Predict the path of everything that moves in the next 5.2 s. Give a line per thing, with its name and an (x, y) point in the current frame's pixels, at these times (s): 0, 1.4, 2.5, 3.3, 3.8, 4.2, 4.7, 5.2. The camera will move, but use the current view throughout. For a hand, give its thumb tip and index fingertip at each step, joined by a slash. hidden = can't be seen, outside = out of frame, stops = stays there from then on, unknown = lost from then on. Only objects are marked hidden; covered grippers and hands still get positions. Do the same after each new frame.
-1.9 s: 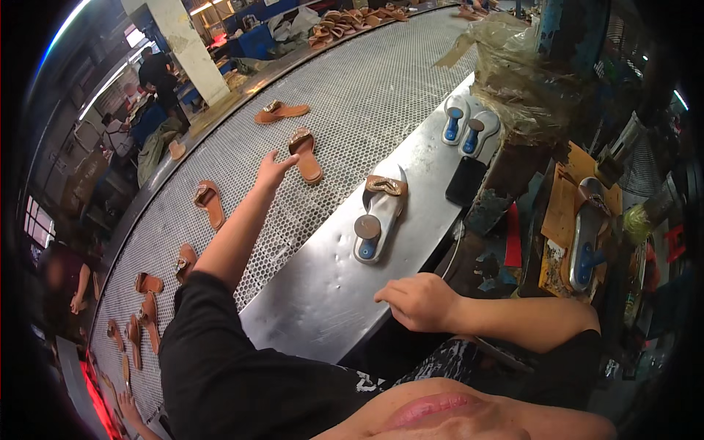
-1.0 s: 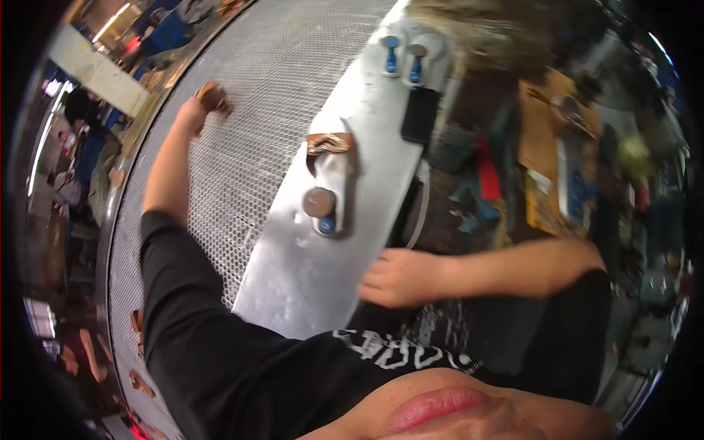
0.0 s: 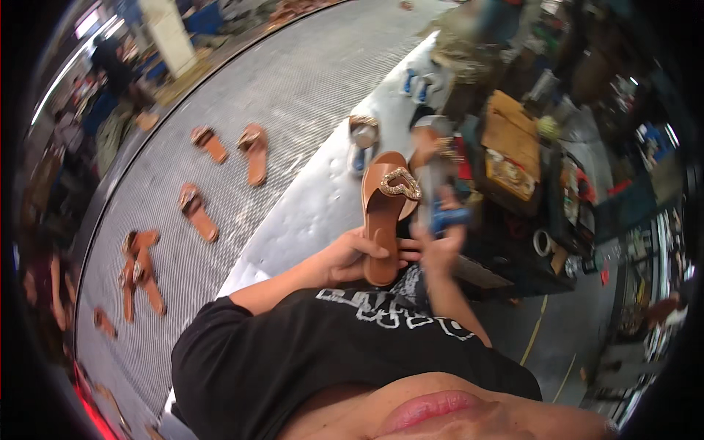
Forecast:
silver shoe last with blue mount: (362, 145) (362, 145) (368, 145) (502, 225) (528, 177) (511, 137) (533, 145) (530, 159)
silver shoe last with blue mount: (440, 181) (531, 144) (528, 146) (528, 146) (488, 147) (354, 168) (356, 188) (356, 188)
brown sandal with gold buckle: (363, 124) (363, 124) (367, 127) (352, 74) stops
brown sandal with gold buckle: (431, 148) (355, 52) stops
brown sandal with gold buckle: (254, 153) (254, 153) (254, 153) (254, 153) (254, 153) (254, 153) (278, 125) (252, 172)
brown sandal with gold buckle: (209, 144) (209, 144) (264, 215) (497, 185) (523, 154) (509, 120) (532, 127) (533, 135)
brown sandal with gold buckle: (385, 214) (527, 129) (528, 128) (528, 128) (497, 130) (358, 150) (357, 165) (357, 165)
left hand: (388, 255)/(409, 224) (390, 240)/(400, 224) (309, 222)/(296, 199) (506, 218)/(503, 199) (479, 182)/(486, 148) (363, 215)/(347, 179) (302, 137)/(270, 133) (313, 205)/(325, 173)
right hand: (418, 225)/(442, 206) (517, 161)/(537, 155) (348, 172)/(371, 144) (491, 254)/(516, 241) (511, 198)/(536, 182) (497, 157)/(522, 152) (523, 158)/(537, 162) (511, 177)/(533, 177)

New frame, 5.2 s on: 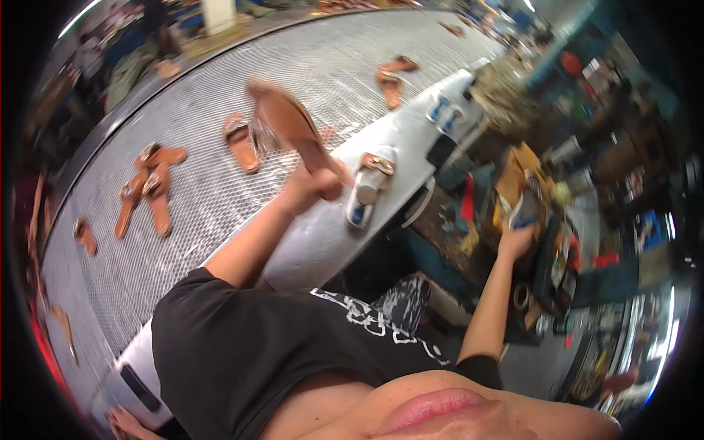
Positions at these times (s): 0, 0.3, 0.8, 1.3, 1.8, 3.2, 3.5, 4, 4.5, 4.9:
silver shoe last with blue mount: (526, 206) (430, 235) (502, 218) (523, 190) (523, 189) (514, 227) stops
brown sandal with gold buckle: (292, 132) (397, 212) (501, 190) (531, 177) (524, 171) (522, 204) stops
brown sandal with gold buckle: (532, 187) (442, 167) (345, 60) stops
brown sandal with gold buckle: (162, 155) (162, 155) (162, 155) (162, 155) (162, 155) (191, 140) (206, 141) (203, 149) (201, 151) (223, 135)
left hand: (331, 184)/(346, 160) (396, 243)/(415, 228) (455, 253)/(457, 221) (415, 270)/(429, 237) (401, 295)/(423, 281) (234, 155)/(220, 146) (234, 163)/(227, 154) (233, 169)/(224, 159) (229, 170)/(221, 159) (241, 158)/(226, 144)
right hand: (505, 216)/(524, 222) (412, 261)/(438, 246) (455, 253)/(483, 240) (496, 205)/(519, 205) (501, 204)/(519, 198) (435, 338)/(451, 327) (432, 342)/(447, 332) (432, 347)/(445, 337) unknown

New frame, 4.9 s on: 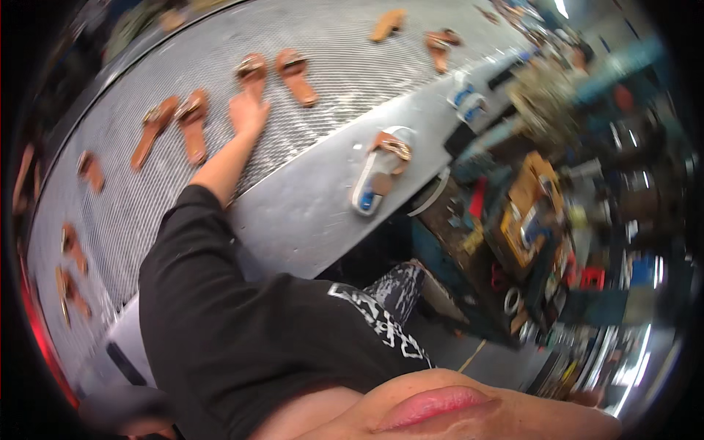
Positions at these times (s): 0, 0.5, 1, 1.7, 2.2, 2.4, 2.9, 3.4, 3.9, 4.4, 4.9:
silver shoe last with blue mount: (537, 220) (559, 224) (497, 254) (566, 210) (567, 224) (567, 224) (567, 224) (567, 224) (521, 177) (407, 144) (407, 134)
silver shoe last with blue mount: (381, 170) (381, 170) (381, 170) (381, 170) (381, 170) (402, 174) (430, 196) (526, 289) (526, 188) (542, 186) (544, 180)
brown sandal with gold buckle: (544, 200) (560, 202) (454, 35) stops
brown sandal with gold buckle: (392, 147) (392, 147) (392, 147) (392, 147) (392, 147) (415, 152) (456, 44) stops
brown sandal with gold buckle: (296, 77) (296, 77) (296, 77) (330, 51) (299, 104) (274, 151) (391, 132) (558, 282) (546, 180) (551, 174) (551, 167)
brown sandal with gold buckle: (252, 79) (292, 77) (437, 143) (571, 199) (573, 207) (573, 207) (573, 207) (573, 207) (532, 167) (417, 121) (412, 113)
brown sandal with gold buckle: (194, 126) (194, 126) (194, 126) (194, 126) (194, 126) (194, 126) (194, 126) (194, 126) (194, 126) (194, 126) (301, 69)
left hand: (265, 105)/(249, 90) (305, 130)/(295, 99) (441, 167)/(453, 171) (371, 87)/(366, 62) (279, 147)/(271, 126) (298, 207)/(302, 176) (425, 181)/(430, 181) (550, 251)/(559, 221) (486, 202)/(500, 176) (369, 170)/(368, 135) (300, 89)/(279, 80)

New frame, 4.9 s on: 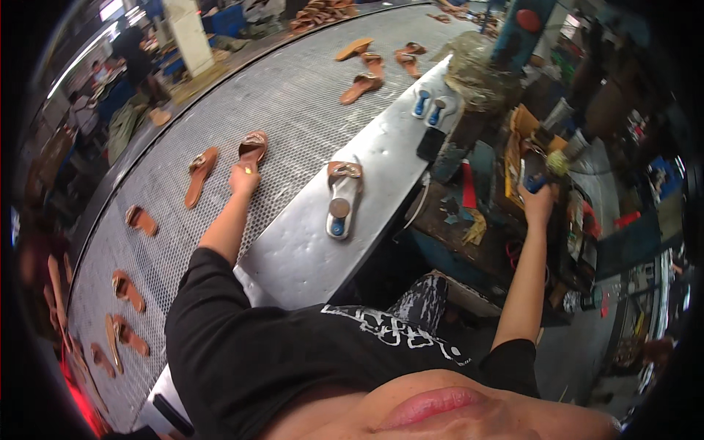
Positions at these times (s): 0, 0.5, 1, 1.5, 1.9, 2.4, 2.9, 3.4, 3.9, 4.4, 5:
silver shoe last with blue mount: (533, 167) (460, 209) (442, 211) (513, 172) (516, 158) (527, 172) (463, 221) (434, 212) (510, 160) (545, 190) (516, 188)
brown sandal with gold buckle: (533, 151) (458, 184) (333, 74) (333, 74) (333, 74) (333, 74) (333, 74) (333, 74) (333, 74) hidden hidden
brown sandal with gold buckle: (251, 154) (374, 219) (438, 193) (517, 156) (518, 142) (527, 152) (473, 192) (322, 93) stops
brown sandal with gold buckle: (200, 176) (200, 176) (200, 176) (200, 176) (196, 154) (220, 133) (306, 223) (429, 192) (514, 147) (518, 156) (522, 166)
brown sandal with gold buckle: (128, 290) (128, 290) (128, 290) (128, 290) (128, 290) (128, 290) (128, 290) (128, 290) (128, 290) (143, 277) (113, 235)
left hand: (260, 170)/(241, 167) (373, 246)/(385, 224) (432, 229)/(437, 223) (376, 231)/(388, 220) (198, 160)/(183, 154) (217, 163)/(223, 163) (344, 258)/(358, 227) (432, 238)/(436, 226) (406, 278)/(417, 262) (163, 277)/(147, 281) (127, 235)/(135, 221)
right hand: (519, 185)/(534, 185) (431, 234)/(460, 220) (413, 264)/(438, 250) (491, 189)/(517, 178) (494, 177)/(520, 169) (513, 191)/(527, 184) (439, 235)/(470, 217) (408, 263)/(432, 245) (490, 183)/(515, 171) (543, 191)/(553, 184) (496, 207)/(522, 193)

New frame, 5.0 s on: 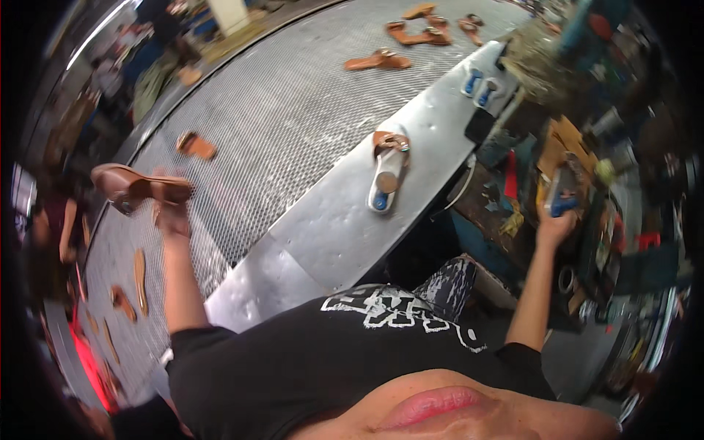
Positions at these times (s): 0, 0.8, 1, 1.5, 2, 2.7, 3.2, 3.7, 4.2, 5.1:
silver shoe last with blue mount: (387, 168) (387, 168) (387, 168) (387, 168) (389, 193) (422, 231) (463, 236) (566, 251) (564, 162) (569, 175)
silver shoe last with blue mount: (563, 189) (550, 228) (568, 183) (572, 206) (578, 207) (578, 207) (578, 207) (562, 158) (426, 163) (388, 169)
brown sandal with gold buckle: (391, 143) (391, 143) (391, 143) (391, 143) (397, 162) (413, 202) (403, 49) stops
brown sandal with gold buckle: (569, 168) (431, 50) stops
brown sandal with gold buckle: (140, 187) (572, 203) (579, 170) (575, 184) (581, 182) (581, 182) (581, 182) (566, 145) (431, 146) (396, 148)
brown sandal with gold buckle: (196, 145) (196, 145) (196, 145) (196, 145) (212, 138) (296, 181) (420, 129) (568, 230) (566, 147) (573, 156)
brown sandal with gold buckle: (151, 286) (151, 286) (151, 286) (151, 286) (151, 286) (151, 286) (151, 286) (151, 286) (151, 286) (233, 112)
left hand: (156, 188)/(166, 173) (487, 277)/(498, 234) (471, 300)/(489, 275) (275, 138)/(248, 127) (247, 140)/(226, 130) (321, 222)/(313, 197) (429, 153)/(439, 163) (555, 195)/(560, 168) (417, 211)/(410, 172) (219, 144)/(220, 139)
right hand: (540, 204)/(566, 195) (505, 252)/(530, 242) (539, 201)/(563, 187) (558, 215)/(586, 219) (381, 233)/(399, 192) (412, 268)/(433, 242) (440, 287)/(466, 270) (527, 272)/(551, 272) (541, 174)/(561, 178) (548, 189)/(568, 193)

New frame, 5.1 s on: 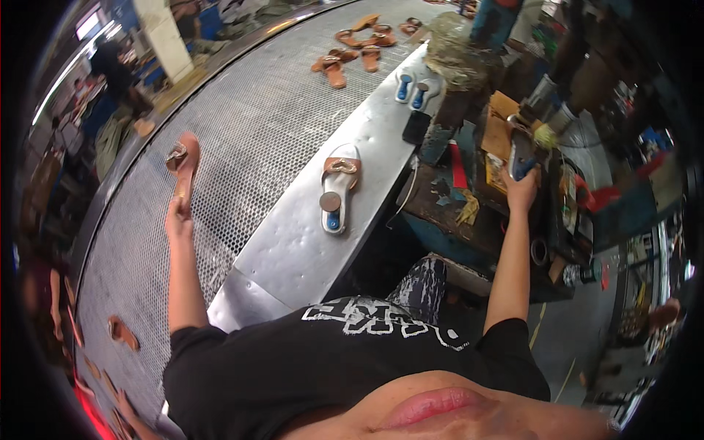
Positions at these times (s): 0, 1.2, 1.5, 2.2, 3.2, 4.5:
silver shoe last with blue mount: (521, 151) (516, 153) (521, 157) (534, 155) (479, 202) (513, 137)
brown sandal with gold buckle: (523, 131) (302, 49) stops
brown sandal with gold buckle: (184, 167) (523, 138) (518, 140) (530, 133) (345, 51) (345, 51)
brown sandal with gold buckle: (123, 332) (123, 332) (123, 332) (117, 303) (492, 183) (511, 120)
left hand: (178, 199)/(178, 194) (441, 268)/(451, 252) (370, 282)/(385, 267) (130, 314)/(131, 320) (471, 224)/(472, 221) (430, 306)/(434, 299)
right hand: (504, 170)/(525, 168) (498, 171)/(521, 156) (506, 172)/(519, 167) (525, 170)/(536, 163) (454, 245)/(480, 223) (405, 181)/(395, 154)

